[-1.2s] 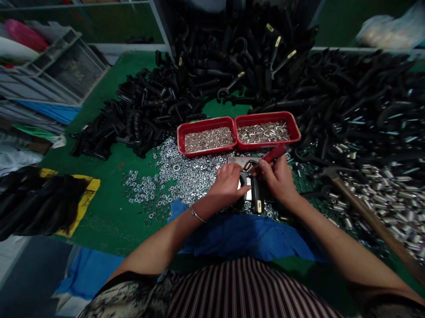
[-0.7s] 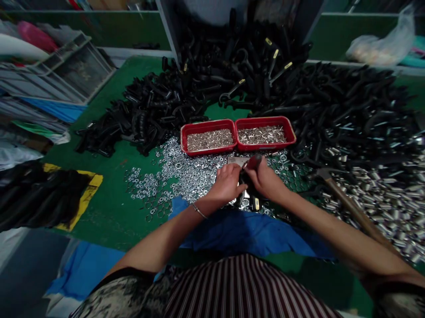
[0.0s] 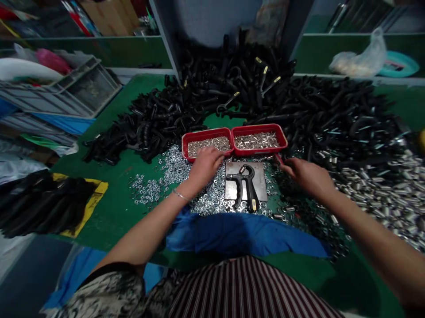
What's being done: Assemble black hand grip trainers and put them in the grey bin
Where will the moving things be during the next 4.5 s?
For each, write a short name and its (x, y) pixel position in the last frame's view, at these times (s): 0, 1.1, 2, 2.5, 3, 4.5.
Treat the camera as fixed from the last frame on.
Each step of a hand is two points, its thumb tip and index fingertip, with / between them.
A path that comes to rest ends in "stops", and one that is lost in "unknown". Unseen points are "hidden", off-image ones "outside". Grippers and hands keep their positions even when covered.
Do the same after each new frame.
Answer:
wooden-handled hammer: (345, 207) (345, 207) (345, 207) (345, 207) (350, 186) (290, 193)
left hand: (224, 157)/(225, 153) (243, 173)/(241, 174) (231, 168)/(231, 166) (211, 144)/(212, 146) (208, 141)/(211, 140) (247, 163)/(246, 165)
right hand: (281, 164)/(285, 161) (216, 143)/(215, 141) (245, 176)/(245, 176) (265, 178)/(262, 170) (334, 194)/(341, 192) (287, 182)/(279, 188)

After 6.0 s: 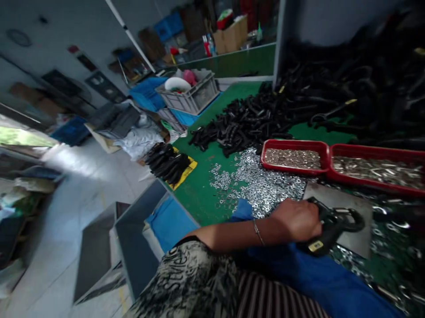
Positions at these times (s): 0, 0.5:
black hand grip trainer: (332, 225) (162, 157)
left hand: (324, 224)/(313, 218) (159, 160)/(154, 164)

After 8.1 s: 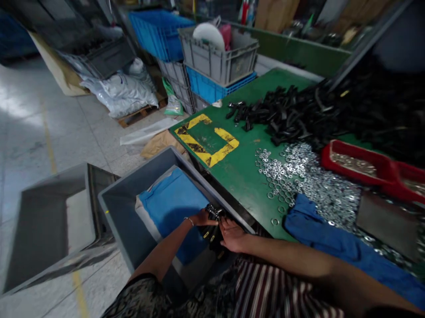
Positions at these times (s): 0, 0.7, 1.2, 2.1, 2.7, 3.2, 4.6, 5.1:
stack of black hand grip trainers: (214, 225) (226, 230) (226, 230) (226, 230) (226, 230) (226, 230) hidden hidden
short black grip handle: hidden hidden hidden hidden hidden (372, 195) (418, 226) outside
left hand: (223, 224)/(216, 220) (286, 155)/(283, 145) (302, 170)/(295, 155) (280, 146)/(284, 146) unknown
right hand: (222, 246)/(218, 222) (315, 245)/(305, 229) (284, 239)/(273, 226) (329, 251)/(317, 234) outside outside outside outside

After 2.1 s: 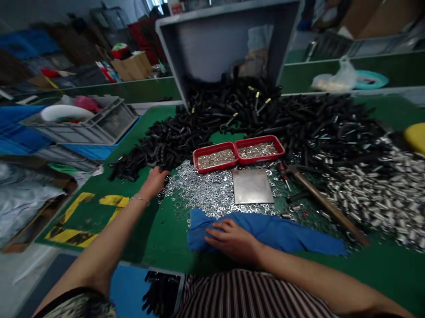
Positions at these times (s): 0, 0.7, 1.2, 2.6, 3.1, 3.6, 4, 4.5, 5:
short black grip handle: hidden hidden (215, 185) (246, 187) (245, 179) (258, 181) (232, 179) (251, 178) (254, 179)
silver metal spring: hidden hidden hidden (262, 184) (269, 175) (260, 172) (227, 162) (248, 169) (248, 170)
right hand: (218, 248)/(206, 241) (344, 204)/(334, 200) (326, 213)/(329, 217) (265, 180)/(263, 182) (269, 175)/(267, 172) (259, 171)/(258, 170) (287, 196)/(287, 198) (288, 195)/(289, 198) (264, 177)/(261, 178)

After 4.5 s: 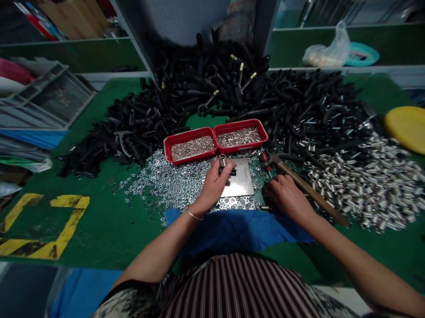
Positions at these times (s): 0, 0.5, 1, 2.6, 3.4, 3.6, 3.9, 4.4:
silver metal spring: (223, 163) (223, 163) (225, 160) (214, 153) (227, 153) (224, 153) (222, 156) (227, 165)
left hand: (231, 163)/(234, 164) (231, 165)/(233, 166) (232, 162)/(233, 164) (223, 150)/(224, 155) (235, 156)/(235, 161) (232, 157)/(230, 162) (230, 160)/(228, 166) (232, 164)/(235, 161)
right hand: (267, 187)/(268, 190) (240, 171)/(238, 172) (237, 170)/(238, 169) (318, 137)/(318, 136) (241, 175)/(244, 172) (237, 167)/(240, 172) (234, 173)/(237, 180) (235, 173)/(235, 188)

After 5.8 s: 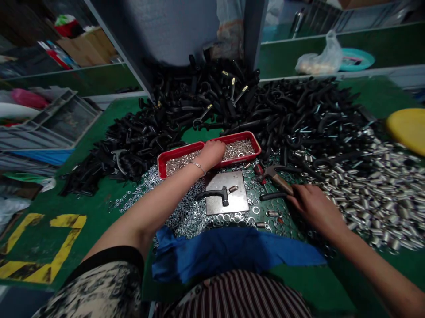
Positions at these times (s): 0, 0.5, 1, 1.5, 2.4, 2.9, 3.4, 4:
wooden-handled hammer: (299, 198) (297, 204) (276, 208) (272, 207) (283, 192) stops
short black grip handle: (214, 193) (214, 193) (220, 195) (224, 198) (228, 201) (279, 183) (239, 199) (239, 215)
silver metal spring: (233, 189) (233, 189) (233, 189) (233, 189) (243, 194) (304, 180) (256, 192) (242, 193)
long black hooked grip handle: hidden hidden hidden hidden (199, 122) (199, 122) (213, 119) (117, 138)
left hand: (221, 152)/(224, 153) (212, 164)/(213, 161) (223, 182)/(218, 186) (234, 195)/(225, 186) (236, 216)/(225, 186) (182, 129)/(188, 125) (212, 131)/(215, 126) (174, 131)/(163, 120)
right hand: (288, 197)/(291, 191) (281, 202)/(283, 198) (260, 207)/(261, 200) (262, 207)/(260, 201) (240, 191)/(239, 190) (298, 185)/(297, 174) (251, 190)/(247, 189) (243, 190)/(241, 197)

